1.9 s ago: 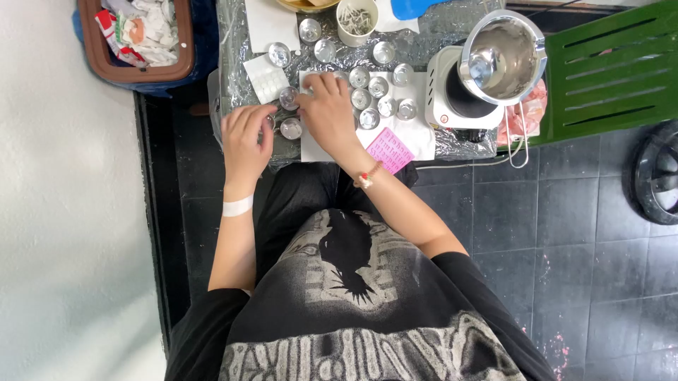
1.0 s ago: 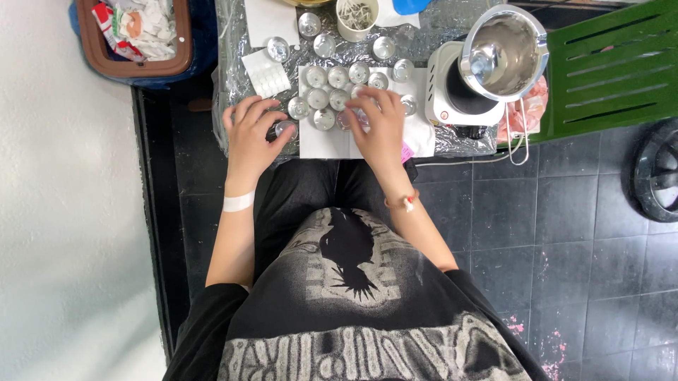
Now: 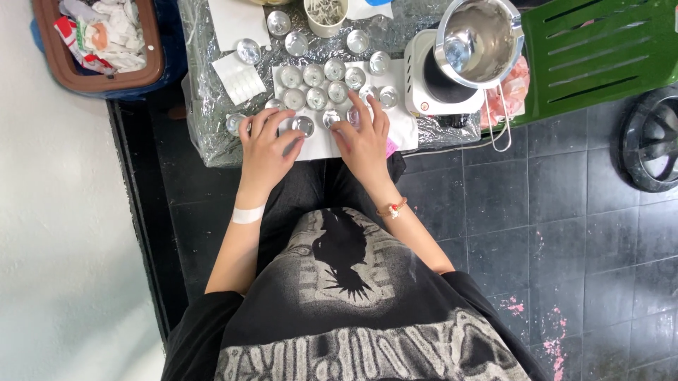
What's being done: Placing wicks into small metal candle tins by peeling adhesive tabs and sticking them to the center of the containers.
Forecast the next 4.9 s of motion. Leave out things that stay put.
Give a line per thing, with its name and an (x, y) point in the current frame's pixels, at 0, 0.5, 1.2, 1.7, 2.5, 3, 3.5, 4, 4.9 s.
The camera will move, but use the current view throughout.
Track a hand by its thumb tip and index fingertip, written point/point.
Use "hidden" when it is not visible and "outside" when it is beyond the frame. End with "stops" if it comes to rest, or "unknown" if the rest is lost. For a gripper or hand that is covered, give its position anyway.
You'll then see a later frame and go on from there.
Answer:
small metal candle tin: (355, 116) (334, 119) stops
small metal candle tin: (303, 126) (300, 127) (303, 125) (292, 118) stops
pink paper note: (391, 146) (362, 141) stops
small adhesive tab: hidden hidden hidden hidden hidden hidden hidden (318, 71) (321, 133)
left hand: (302, 142)/(299, 138) (302, 144)/(300, 140) (300, 135)/(292, 129) (239, 61)/(240, 53) (237, 79)/(231, 72) (238, 83)/(230, 73) (240, 82)/(229, 74) (232, 80)/(229, 80) (316, 138)/(316, 135)
right hand: (336, 135)/(336, 129) (353, 133)/(356, 124) (370, 100)/(373, 92) (324, 56)/(324, 50) (262, 70)/(258, 67) (254, 64)/(254, 66) (247, 63)/(243, 59) (314, 78)/(316, 77) (325, 136)/(328, 130)

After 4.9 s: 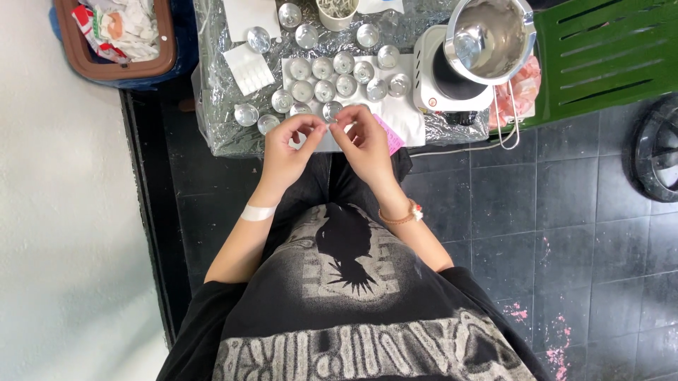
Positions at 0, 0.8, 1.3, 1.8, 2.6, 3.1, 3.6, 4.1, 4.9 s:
small adhesive tab: (328, 125) (327, 103) (327, 107) stops
left hand: (323, 130)/(323, 126) (321, 106)/(323, 99) (323, 112)/(322, 106) (324, 113)/(321, 107) (323, 112)/(319, 109) (323, 115)/(319, 111) (322, 114)/(320, 111) (322, 116)/(322, 116) (323, 117)/(324, 117)
right hand: (332, 128)/(335, 122) (331, 106)/(334, 102) (331, 109)/(333, 106) (329, 109)/(332, 107) (328, 113)/(332, 109) (328, 116)/(332, 112) (327, 115)/(332, 113) (331, 117)/(332, 116) (334, 115)/(332, 120)

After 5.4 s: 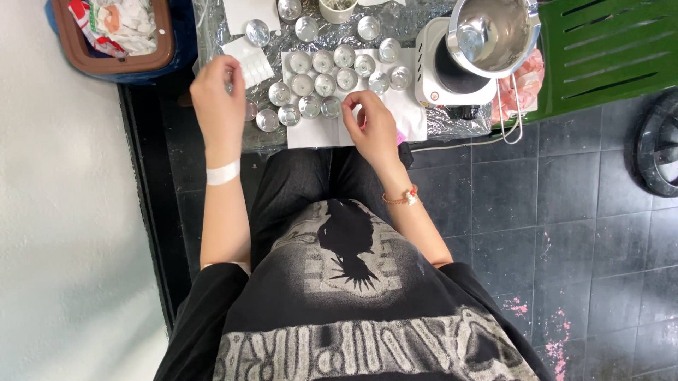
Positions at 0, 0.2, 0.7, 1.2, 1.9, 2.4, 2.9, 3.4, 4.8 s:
small metal candle tin: (331, 106) (331, 106) (334, 106) (343, 106) (342, 110) (342, 108) (346, 108) (343, 107) (337, 101)
left hand: (239, 69)/(236, 66) (236, 66)/(233, 63) (331, 126)/(333, 114) (334, 124)/(332, 119) (339, 125)/(335, 97) (336, 124)/(330, 98) (340, 125)/(334, 103) (340, 123)/(332, 95) (333, 103)/(325, 72)
right hand: (344, 107)/(348, 105) (341, 111)/(345, 108) (341, 110)/(345, 106) (346, 112)/(349, 108) (344, 115)/(344, 110) (344, 126)/(347, 117) (344, 126)/(344, 113) (344, 123)/(347, 111) (341, 117)/(351, 104)

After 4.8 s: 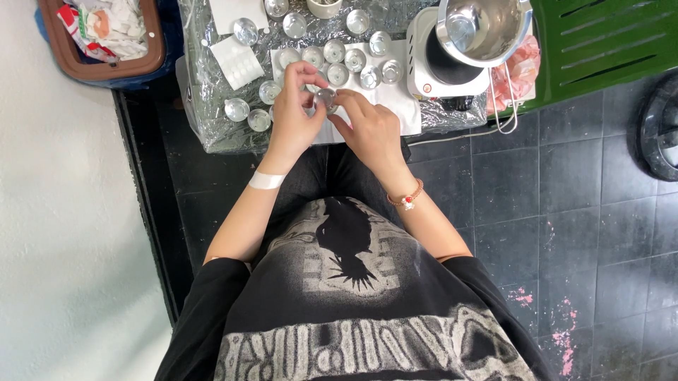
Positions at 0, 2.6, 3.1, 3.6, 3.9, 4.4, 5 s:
small metal candle tin: (324, 99) (267, 78) (307, 83) (313, 89) (315, 91) (319, 93) (314, 105)
candle wick with metal base: hidden outside (321, 86) (321, 91) (323, 92) (322, 94) (315, 105)
left hand: (322, 101)/(312, 70) (281, 94)/(255, 67) (313, 97)/(295, 66) (319, 106)/(306, 70) (321, 106)/(309, 73) (324, 106)/(313, 72) (325, 116)/(306, 81)
right hand: (331, 115)/(339, 102) outside (332, 88)/(324, 78) (323, 95)/(320, 76) (320, 95)/(317, 72) (321, 92)/(330, 72) (355, 91)/(365, 64)

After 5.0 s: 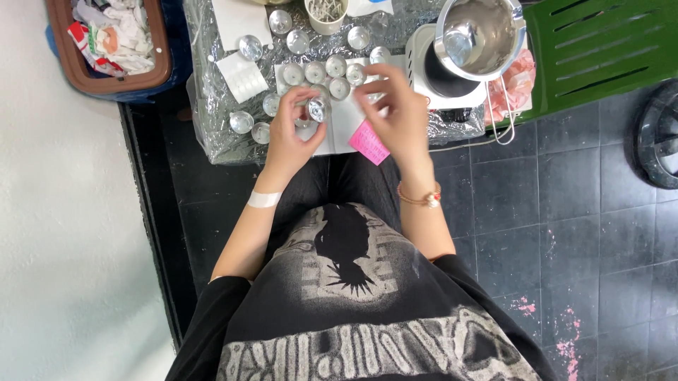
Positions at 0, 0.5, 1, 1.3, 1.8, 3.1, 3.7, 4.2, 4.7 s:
small metal candle tin: (316, 110) (342, 127) (343, 119) stops
small metal candle tin: (368, 87) (368, 87) (368, 87) (373, 91) (329, 117) (378, 101) (368, 88) stops
candle wick with metal base: (317, 110) (342, 127) (343, 119) stops
left hand: (327, 122)/(307, 87) (343, 141)/(337, 126) (340, 143)/(334, 124) (338, 141)/(334, 134) (334, 138)/(322, 103) (239, 82)/(234, 71) (246, 85)/(235, 71) (250, 92)/(235, 66) (249, 90)/(227, 59)
right hand: (355, 97)/(365, 70) (350, 139)/(350, 128) (352, 133)/(350, 127) (370, 109)/(370, 96) (335, 130)/(334, 123) (378, 116)/(382, 110) (273, 89)/(269, 81) (251, 76)/(243, 66) (251, 79)/(254, 77)

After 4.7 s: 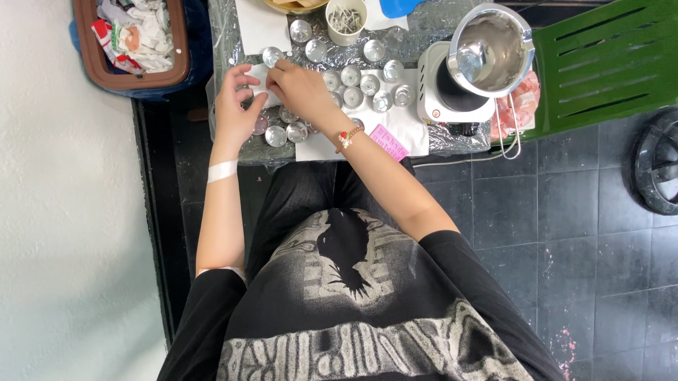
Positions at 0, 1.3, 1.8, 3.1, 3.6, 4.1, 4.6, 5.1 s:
small metal candle tin: (381, 101) (381, 101) (384, 103) (345, 137) (344, 139) (348, 140) stops
white sheet of adhesive tabs: (261, 85) (281, 90) stops
small adhesive tab: hidden (402, 118) (389, 112) (375, 135) stops
left hand: (268, 98)/(250, 67) (345, 132)/(344, 126) (338, 120)/(337, 115) (369, 133)/(364, 130) (370, 137)/(368, 132) (373, 142)/(371, 138) (373, 144)/(375, 141) (373, 146)/(369, 142)
right hand: (272, 87)/(274, 86) (399, 118)/(403, 118) (386, 113)/(390, 110) (378, 138)/(383, 132) (375, 139)/(380, 135) (376, 141)/(379, 140) stops

